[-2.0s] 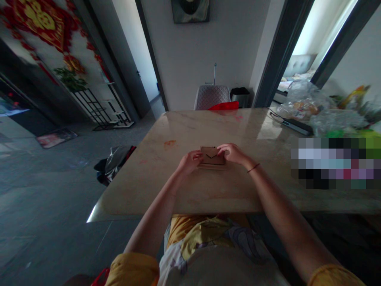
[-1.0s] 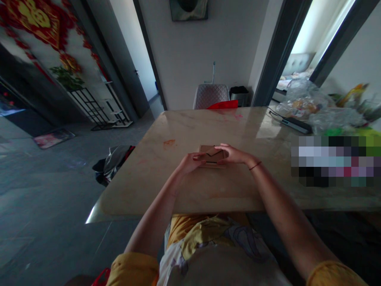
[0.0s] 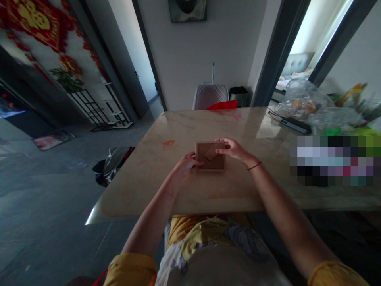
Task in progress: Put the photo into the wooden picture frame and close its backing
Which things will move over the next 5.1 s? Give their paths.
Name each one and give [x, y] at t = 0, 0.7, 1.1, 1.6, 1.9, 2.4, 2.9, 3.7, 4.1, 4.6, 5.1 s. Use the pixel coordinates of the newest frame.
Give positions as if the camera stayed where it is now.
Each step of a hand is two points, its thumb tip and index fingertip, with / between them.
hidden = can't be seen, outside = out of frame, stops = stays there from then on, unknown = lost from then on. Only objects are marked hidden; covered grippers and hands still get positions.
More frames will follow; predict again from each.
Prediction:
right hand: [216, 152]/[214, 142] [215, 147]/[212, 142] [213, 147]/[210, 143] [213, 145]/[209, 143] [215, 142]/[213, 142] [220, 135]/[215, 138] [211, 147]/[210, 144] [212, 146]/[211, 144] [222, 147]/[218, 140] [222, 151]/[219, 140] [221, 151]/[220, 141]

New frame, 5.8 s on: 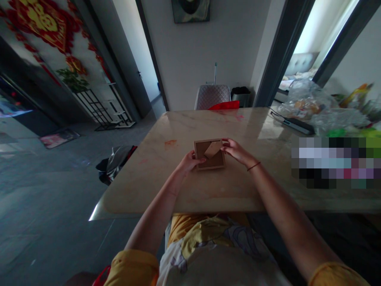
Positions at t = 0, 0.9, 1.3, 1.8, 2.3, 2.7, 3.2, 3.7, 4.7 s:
left hand: [207, 160]/[203, 153] [200, 154]/[199, 153] [200, 152]/[199, 155] [200, 152]/[201, 154] [200, 151]/[200, 146] [203, 154]/[199, 148] [202, 153]/[197, 147] [203, 154]/[196, 147] [190, 152]/[185, 159]
right hand: [221, 148]/[219, 141] [220, 149]/[217, 139] [218, 149]/[216, 140] [215, 145]/[216, 142] [217, 145]/[220, 143] [216, 146]/[217, 148] [215, 145]/[218, 143] [218, 144]/[216, 145] [216, 152]/[215, 156]

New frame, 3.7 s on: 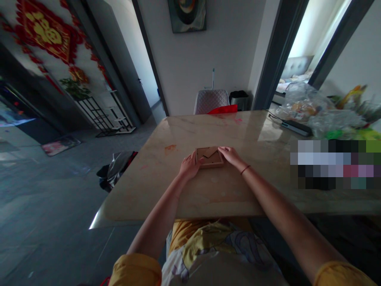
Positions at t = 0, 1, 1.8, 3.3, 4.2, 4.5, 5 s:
wooden picture frame: [210, 157] [208, 158] [208, 158] [209, 158] [210, 147] [214, 155] [204, 151]
left hand: [203, 159]/[196, 152] [190, 157]/[185, 164] [195, 157]/[189, 164] [199, 160]/[193, 161] [194, 151]/[192, 147] [203, 156]/[200, 149] [200, 155]/[189, 150]
right hand: [218, 148]/[216, 149] [216, 157]/[215, 160] [225, 154]/[226, 160] [212, 166]/[216, 148] [217, 151]/[218, 146] [225, 142]/[224, 144] [212, 158]/[216, 149]

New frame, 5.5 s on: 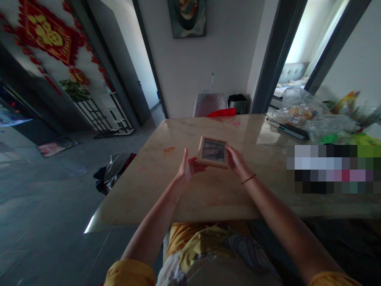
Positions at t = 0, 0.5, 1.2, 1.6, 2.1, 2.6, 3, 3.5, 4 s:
left hand: [187, 149]/[201, 158] [197, 155]/[198, 160] [195, 152]/[195, 152] [196, 153]/[196, 149] [205, 163]/[205, 154] [202, 162]/[204, 154] [201, 162]/[202, 153] [200, 161]/[202, 154] [197, 156]/[194, 148]
right hand: [225, 146]/[223, 147] [225, 144]/[219, 149] [220, 150]/[218, 144] [218, 155]/[218, 146] [224, 151]/[225, 149] [226, 149]/[224, 144] [228, 149]/[224, 143] [223, 150]/[226, 144] [219, 151]/[221, 145]

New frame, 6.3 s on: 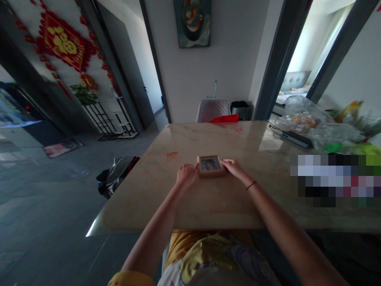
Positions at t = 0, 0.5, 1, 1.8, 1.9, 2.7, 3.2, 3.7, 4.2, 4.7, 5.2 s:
wooden picture frame: [211, 166] [209, 158] [209, 154] [207, 157] [207, 155] [209, 152] [209, 156] [213, 166] [210, 170] [209, 172] [206, 160]
left hand: [202, 166]/[199, 170] [203, 165]/[197, 154] [203, 162]/[198, 153] [199, 158]/[201, 156] [200, 159]/[201, 156] [214, 169]/[211, 158] [190, 154]/[187, 148] [202, 163]/[202, 167] [203, 163]/[203, 168] [203, 163]/[201, 168] [197, 157]/[195, 166]

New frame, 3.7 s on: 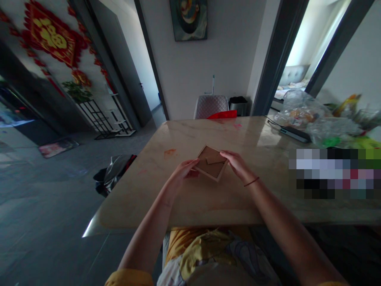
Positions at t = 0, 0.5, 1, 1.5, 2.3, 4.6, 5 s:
wooden picture frame: [211, 163] [207, 166] [207, 169] [203, 157] [206, 154] [207, 171] [207, 171]
left hand: [199, 160]/[199, 164] [200, 160]/[200, 165] [200, 160]/[199, 165] [194, 154]/[193, 163] [199, 158]/[196, 154] [196, 157]/[200, 168] [192, 155]/[200, 169]
right hand: [219, 153]/[216, 152] [214, 157]/[214, 159] [215, 158]/[216, 165] [219, 150]/[217, 154] [216, 154]/[213, 153] [209, 170]/[208, 163] [209, 170]/[208, 163]

